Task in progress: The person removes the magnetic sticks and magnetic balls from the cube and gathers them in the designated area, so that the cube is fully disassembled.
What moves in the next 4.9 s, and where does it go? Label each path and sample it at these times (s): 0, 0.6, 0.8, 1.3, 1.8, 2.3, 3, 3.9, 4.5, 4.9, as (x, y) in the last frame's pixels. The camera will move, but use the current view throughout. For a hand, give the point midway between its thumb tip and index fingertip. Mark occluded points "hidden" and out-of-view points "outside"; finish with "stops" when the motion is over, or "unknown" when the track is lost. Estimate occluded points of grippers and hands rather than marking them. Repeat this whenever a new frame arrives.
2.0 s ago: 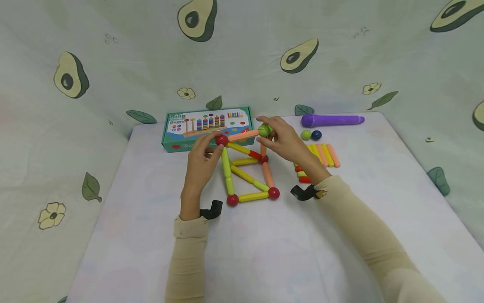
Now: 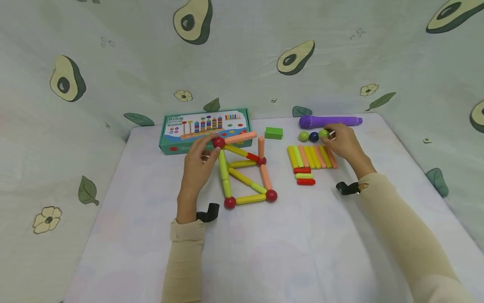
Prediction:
green magnetic ball: (324, 134) (316, 132) (314, 130) (319, 131) (324, 132) stops
long pink magnetic stick: (241, 138) (241, 138) (241, 138) (241, 138) (240, 138) (234, 142) (265, 149) (331, 152) (341, 154) (338, 156)
right hand: (327, 133) (321, 131) (321, 130) (312, 130) (252, 135) (232, 144) (262, 151) (331, 148) (343, 149) (342, 150)

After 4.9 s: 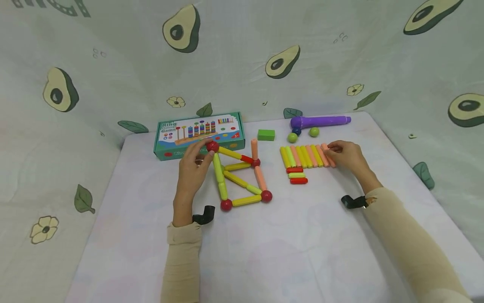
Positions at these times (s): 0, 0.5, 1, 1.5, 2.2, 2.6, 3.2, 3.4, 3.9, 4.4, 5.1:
long pink magnetic stick: (254, 150) (254, 150) (254, 150) (254, 150) (255, 149) (262, 148) (281, 129) (294, 127) (326, 140) (334, 149) (332, 154)
right hand: (331, 149) (331, 150) (315, 149) (265, 153) (255, 155) (261, 157) (282, 136) (297, 135) (334, 145) (342, 153) (338, 154)

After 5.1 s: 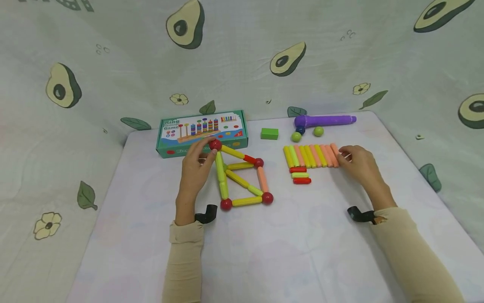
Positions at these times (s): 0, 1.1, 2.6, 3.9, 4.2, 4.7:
short red magnetic stick: (250, 159) (251, 160) (289, 165) (302, 189) stops
right hand: (343, 154) (255, 162) (292, 170) (287, 178) (269, 168) (233, 153)

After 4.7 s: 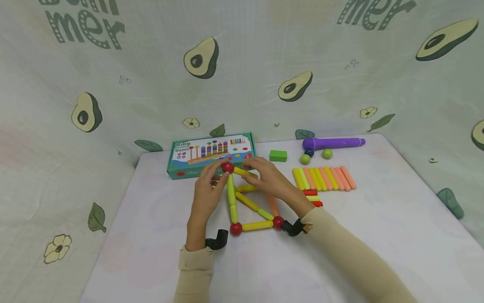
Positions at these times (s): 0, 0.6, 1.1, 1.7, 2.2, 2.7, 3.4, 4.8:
long yellow magnetic stick: (244, 173) (256, 179) (329, 170) (358, 173) (356, 176) stops
short lime magnetic stick: (234, 214) (234, 214) (234, 214) (234, 214) (234, 214) (234, 214) (234, 213) (260, 205)
right hand: (243, 174) (254, 182) (330, 168) (362, 171) (351, 176) (280, 206) (232, 216) (260, 207)

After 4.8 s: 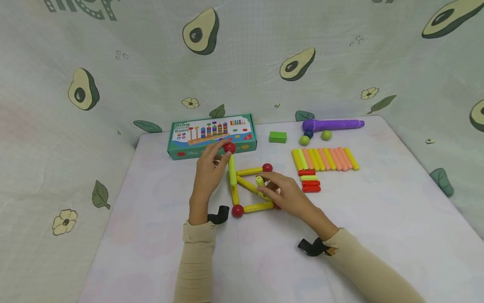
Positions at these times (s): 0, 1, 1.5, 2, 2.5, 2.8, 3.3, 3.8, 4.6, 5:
short lime magnetic stick: (261, 184) (309, 194) stops
long lime magnetic stick: (232, 170) (232, 170) (232, 170) (233, 171) (229, 171) (229, 185) (279, 171) (342, 156) (357, 156) (354, 157)
right hand: (260, 187) (319, 198) (274, 187) (235, 166) (230, 170) (232, 184) (282, 172) (348, 153) (364, 154) (346, 154)

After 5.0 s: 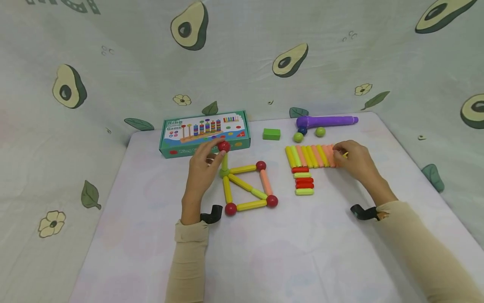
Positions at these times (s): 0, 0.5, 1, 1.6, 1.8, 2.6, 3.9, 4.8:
red magnetic ball: (224, 146) (224, 147) (224, 147) (232, 150) (235, 153) (260, 148) (333, 129) (328, 131)
long lime magnetic stick: (225, 161) (225, 161) (225, 161) (227, 163) (228, 165) (234, 157) stops
left hand: (224, 145) (224, 156) (223, 171) stops
right hand: (339, 151) (277, 165) (242, 154) (226, 152) (227, 156) (255, 144) (335, 129) (285, 137)

